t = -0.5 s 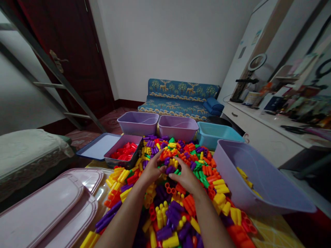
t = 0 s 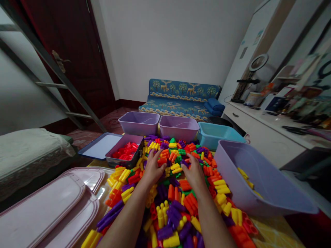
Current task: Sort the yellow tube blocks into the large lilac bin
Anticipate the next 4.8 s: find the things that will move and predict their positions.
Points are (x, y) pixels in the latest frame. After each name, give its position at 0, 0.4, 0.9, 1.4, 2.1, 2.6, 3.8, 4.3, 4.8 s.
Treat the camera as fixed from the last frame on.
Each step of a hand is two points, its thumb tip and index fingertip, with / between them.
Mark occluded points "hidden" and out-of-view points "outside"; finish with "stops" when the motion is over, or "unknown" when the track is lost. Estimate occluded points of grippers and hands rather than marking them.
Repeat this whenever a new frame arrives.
green tube block: hidden hidden hidden hidden hidden (187, 158) (204, 136) hidden hidden
left hand: (164, 164)/(163, 150) (168, 172)/(169, 154) (168, 170)/(171, 159) (169, 169)/(172, 159) (177, 162)/(181, 156) (179, 161)/(179, 154) (179, 162)/(180, 154) (177, 155)/(175, 157) (171, 156)/(171, 150)
right hand: (183, 164)/(186, 154) (175, 172)/(174, 156) (179, 170)/(175, 165) (181, 161)/(179, 156) (181, 162)/(183, 162) (192, 158)/(191, 154) (198, 138)/(203, 133) (182, 151)/(185, 153) (181, 155)/(179, 159)

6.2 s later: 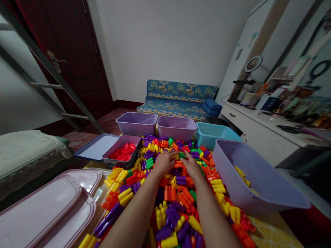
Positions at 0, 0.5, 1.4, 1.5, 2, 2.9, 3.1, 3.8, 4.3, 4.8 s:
purple tube block: hidden hidden hidden hidden (182, 165) (179, 157) (179, 154) (177, 152) stops
right hand: (182, 158)/(183, 151) (183, 158)/(183, 152) (186, 151)/(186, 149) (183, 155)/(182, 153) (176, 167)/(176, 160) (182, 155)/(184, 156) (179, 157)/(181, 152) (179, 159)/(179, 155) (179, 160)/(178, 158) (178, 161)/(177, 158)

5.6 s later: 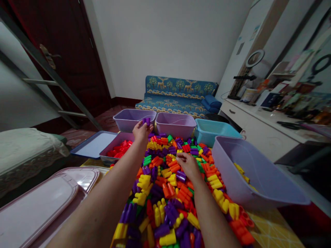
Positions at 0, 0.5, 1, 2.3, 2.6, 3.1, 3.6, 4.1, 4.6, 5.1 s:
purple tube block: (146, 122) (147, 130) hidden hidden hidden hidden hidden hidden hidden hidden
yellow tube block: hidden hidden hidden hidden hidden (166, 166) (167, 162) (166, 157) (226, 146) hidden
left hand: (148, 123)/(143, 121) (147, 131)/(145, 127) unknown
right hand: (177, 158)/(176, 155) (177, 158)/(176, 155) (177, 158)/(175, 156) (174, 160)/(174, 151) (176, 168)/(175, 164) (172, 165)/(169, 159) (170, 166)/(168, 153) (169, 160)/(172, 157) (224, 146)/(223, 146) (206, 144)/(203, 141)

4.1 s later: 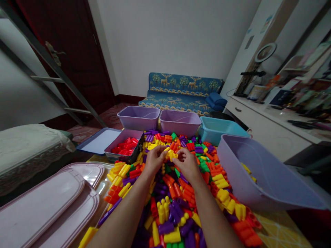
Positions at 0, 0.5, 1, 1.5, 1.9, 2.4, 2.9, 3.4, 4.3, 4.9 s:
yellow tube block: (171, 154) (234, 145) hidden hidden hidden hidden hidden hidden hidden hidden
purple tube block: hidden hidden hidden hidden hidden (167, 150) (166, 151) (165, 148) (168, 149) (162, 146)
left hand: (168, 151)/(168, 149) (168, 155)/(168, 148) (162, 151)/(165, 147) (167, 158)/(162, 147) (172, 165)/(170, 145) (166, 155)/(167, 146) (167, 155)/(167, 148) (169, 151)/(169, 152) (165, 152)/(168, 147) (162, 148)/(162, 145)
right hand: (174, 157)/(176, 155) (232, 145)/(231, 144) (212, 143)/(209, 139) (180, 155)/(185, 153) (175, 162)/(178, 149) (174, 159)/(172, 151) (174, 156)/(171, 151) (177, 152)/(177, 150) (172, 160)/(172, 146) (169, 159)/(167, 151)

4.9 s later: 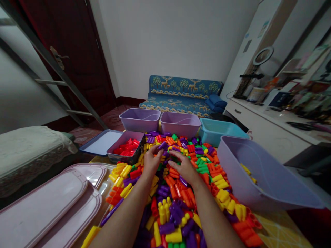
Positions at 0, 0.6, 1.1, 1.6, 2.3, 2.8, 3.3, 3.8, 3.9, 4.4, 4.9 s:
purple tube block: (162, 147) (160, 147) (152, 137) (153, 117) hidden hidden hidden hidden hidden hidden hidden
left hand: (163, 149)/(163, 146) (163, 149)/(162, 145) (154, 140)/(152, 138) (154, 117)/(152, 115) (167, 156)/(170, 147) (169, 152)/(171, 148) (169, 147)/(170, 149) (164, 147)/(163, 136) (164, 146)/(164, 137) (170, 148)/(170, 146) (166, 159)/(172, 153)
right hand: (170, 160)/(168, 151) (174, 147)/(170, 143) (172, 154)/(169, 149) (172, 153)/(169, 149) (174, 154)/(175, 145) (175, 150)/(176, 148) (178, 147)/(177, 147) (177, 151)/(175, 150) stops

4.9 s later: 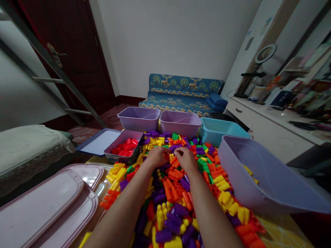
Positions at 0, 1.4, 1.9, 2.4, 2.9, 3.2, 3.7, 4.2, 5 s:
left hand: (166, 159)/(172, 153) (157, 137)/(155, 133) (136, 136)/(144, 131) (166, 153)/(168, 144) (165, 157)/(171, 145) (166, 157)/(173, 147) (168, 159)/(174, 150) (172, 153)/(171, 145) (172, 153)/(172, 147)
right hand: (176, 152)/(174, 152) (179, 146)/(179, 142) (178, 147)/(178, 143) (189, 146)/(189, 142) (190, 154)/(188, 148) (183, 154)/(183, 148) (175, 155)/(175, 145) (181, 149)/(182, 141) (195, 143)/(194, 141)

